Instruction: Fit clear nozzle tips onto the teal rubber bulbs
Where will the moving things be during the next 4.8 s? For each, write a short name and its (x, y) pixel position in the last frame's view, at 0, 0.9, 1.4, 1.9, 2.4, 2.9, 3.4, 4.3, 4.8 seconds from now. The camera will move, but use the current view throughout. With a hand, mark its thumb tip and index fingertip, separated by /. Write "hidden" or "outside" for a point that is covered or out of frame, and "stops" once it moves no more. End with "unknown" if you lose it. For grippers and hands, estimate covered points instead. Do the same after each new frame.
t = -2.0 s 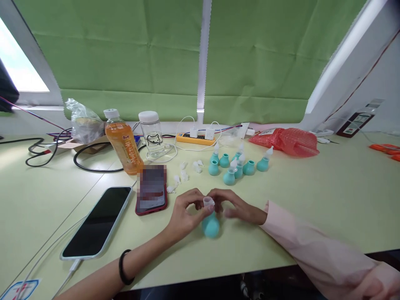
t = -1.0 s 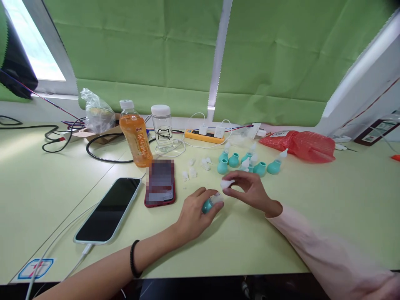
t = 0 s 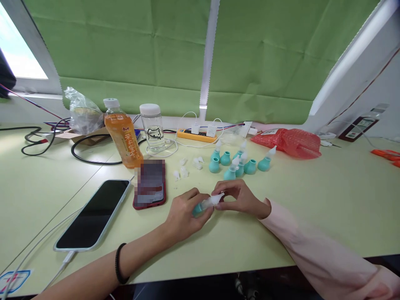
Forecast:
teal rubber bulb with clear collar: (199, 208) (202, 213) (243, 181) (267, 172) (263, 169) stops
translucent nozzle tip: (216, 199) (217, 205) (257, 167) (271, 159) (272, 155) stops
clear plastic nozzle collar: (184, 172) (184, 172) (184, 172) (184, 172) (184, 172) hidden hidden (205, 196) (202, 189)
left hand: (211, 207)/(211, 200) (213, 211)/(212, 206) (212, 206)/(215, 195) (207, 207)/(214, 204) (208, 208)/(214, 206) (214, 218)/(218, 216) (214, 219)/(219, 217) (205, 202)/(211, 191) (202, 192)/(203, 179)
right hand: (218, 208)/(212, 196) (219, 214)/(216, 208) (256, 160)/(264, 165) (270, 153)/(274, 156) (272, 144)/(273, 145) (178, 183)/(176, 175) (178, 188)/(179, 188) (208, 197)/(209, 197) (212, 193)/(210, 194)

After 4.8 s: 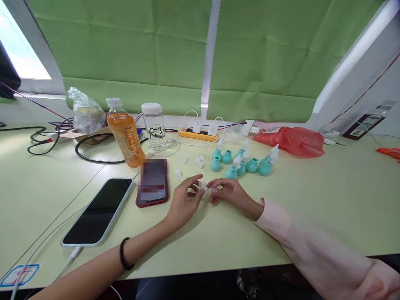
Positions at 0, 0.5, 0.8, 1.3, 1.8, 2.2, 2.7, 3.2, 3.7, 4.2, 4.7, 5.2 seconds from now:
teal rubber bulb: (252, 166) (252, 166) (252, 166) (252, 166) (252, 166) (252, 166) (252, 166) (252, 166) (252, 166) (251, 167) (252, 201) (216, 203)
left hand: (204, 191)/(205, 178) (208, 190)/(206, 183) (209, 191)/(208, 183) (209, 192)/(209, 184) (208, 193)/(211, 186) (206, 187)/(208, 180) (204, 189)/(206, 180) (203, 187)/(206, 179) (205, 190)/(207, 182) (205, 191)/(207, 180) (204, 186)/(206, 181) (205, 189)/(201, 180)
right hand: (213, 191)/(212, 192) (214, 189)/(210, 194) (212, 190)/(209, 191) (211, 192)/(207, 189) (211, 193)/(205, 191) (211, 191)/(207, 193) (208, 195)/(204, 189) (209, 195)/(205, 190) (251, 157)/(247, 156) (253, 165)/(256, 165) (255, 194)/(251, 190) (212, 211)/(210, 205)

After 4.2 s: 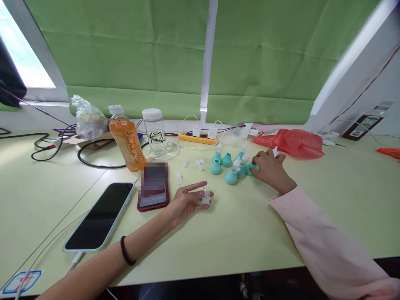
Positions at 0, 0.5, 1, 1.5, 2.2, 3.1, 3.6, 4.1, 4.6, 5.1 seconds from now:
clear plastic nozzle collar: (206, 196) (206, 192) (205, 191) (211, 194) (210, 201) (211, 203) (212, 203) (212, 203) (206, 192) (211, 200)
teal rubber bulb: (251, 169) (252, 203) (217, 206) (227, 198) (225, 202) (224, 203) (224, 205) (225, 205) (221, 201) (201, 210)
left hand: (205, 194)/(208, 184) (204, 189)/(206, 184) (205, 192)/(201, 184) (209, 194)/(209, 189) (213, 203)/(212, 196) (214, 202)/(215, 201) (214, 199)/(213, 198) (215, 201)/(214, 200) (212, 195)/(210, 183) (211, 208)/(211, 204)
right hand: (253, 167)/(255, 167) (255, 196)/(251, 193) (213, 215)/(210, 208) (222, 202)/(220, 197) (219, 209)/(219, 207) (216, 215)/(218, 212) (216, 215)/(217, 211) (217, 217)/(217, 213) (213, 215)/(212, 207) (193, 183)/(190, 174)

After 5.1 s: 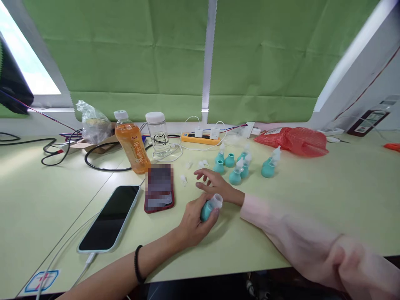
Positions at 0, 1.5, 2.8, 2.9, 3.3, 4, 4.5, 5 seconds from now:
clear plastic nozzle collar: (216, 201) (212, 200) hidden hidden (265, 166) stops
teal rubber bulb: (207, 211) (202, 205) (259, 174) stops
translucent nozzle tip: (183, 179) (220, 198) (265, 158) (266, 159) (268, 162) stops
left hand: (216, 208)/(216, 204) (215, 203)/(215, 196) (213, 207)/(221, 208) (214, 207)/(221, 208) (215, 213)/(223, 214) (219, 217)/(222, 218) stops
right hand: (198, 184)/(194, 175) (223, 200)/(216, 200) (260, 153)/(265, 156) (262, 151)/(267, 150) (198, 176)/(192, 165) (185, 186)/(182, 183) (191, 180)/(186, 179) (193, 166)/(191, 164)

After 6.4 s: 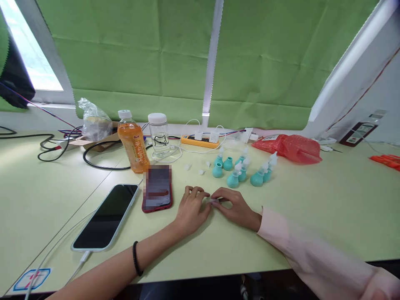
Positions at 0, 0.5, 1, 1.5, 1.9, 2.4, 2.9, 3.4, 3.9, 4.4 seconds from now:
clear plastic nozzle collar: (212, 201) (211, 202) (210, 203) (209, 203) (208, 205) (213, 204) (213, 204) (205, 190) (209, 191) (211, 193)
teal rubber bulb: (218, 171) (218, 171) (218, 171) (218, 171) (218, 171) (218, 171) (217, 166) (219, 179) (218, 195) (226, 198)
left hand: (208, 203)/(211, 196) (206, 207)/(210, 199) (208, 208)/(211, 194) (208, 209)/(212, 193) (208, 208)/(212, 193) (208, 209)/(212, 205) (207, 210)/(214, 199) (204, 195)/(207, 186) (209, 196)/(210, 189) (211, 197)/(211, 190)
right hand: (215, 204)/(212, 202) (215, 199)/(211, 198) (214, 204)/(207, 203) (215, 207)/(209, 203) (215, 209)/(209, 206) (222, 194)/(215, 191) (217, 170)/(216, 164) (220, 184)/(210, 173) (220, 202)/(211, 191) (225, 203)/(219, 195)

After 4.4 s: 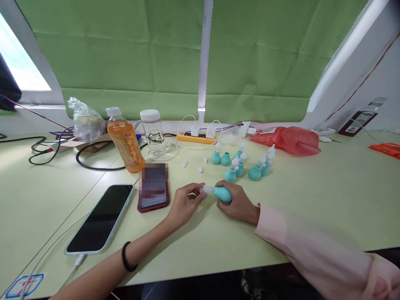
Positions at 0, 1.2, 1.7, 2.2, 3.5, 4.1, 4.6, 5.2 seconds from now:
clear plastic nozzle collar: (208, 190) (209, 197) (197, 188) (201, 191) (208, 203) (201, 147) (199, 151) (198, 154)
teal rubber bulb: (223, 194) (223, 199) (204, 206) (195, 210) (200, 210) (198, 155) (196, 161) (197, 161)
translucent nozzle tip: (200, 170) (200, 170) (200, 170) (198, 169) (214, 199) (204, 140) (198, 147) (198, 148)
left hand: (207, 194)/(208, 187) (211, 203)/(213, 194) (198, 183)/(201, 190) (204, 190)/(206, 194) (212, 208)/(216, 204) (204, 195)/(202, 178) (210, 209)/(217, 209) (212, 213)/(218, 215)
right hand: (222, 199)/(216, 191) (221, 208)/(221, 206) (211, 194)/(206, 182) (203, 176)/(197, 175) (216, 207)/(212, 203) (199, 138)/(205, 148) (192, 150)/(192, 143) (183, 167)/(179, 170)

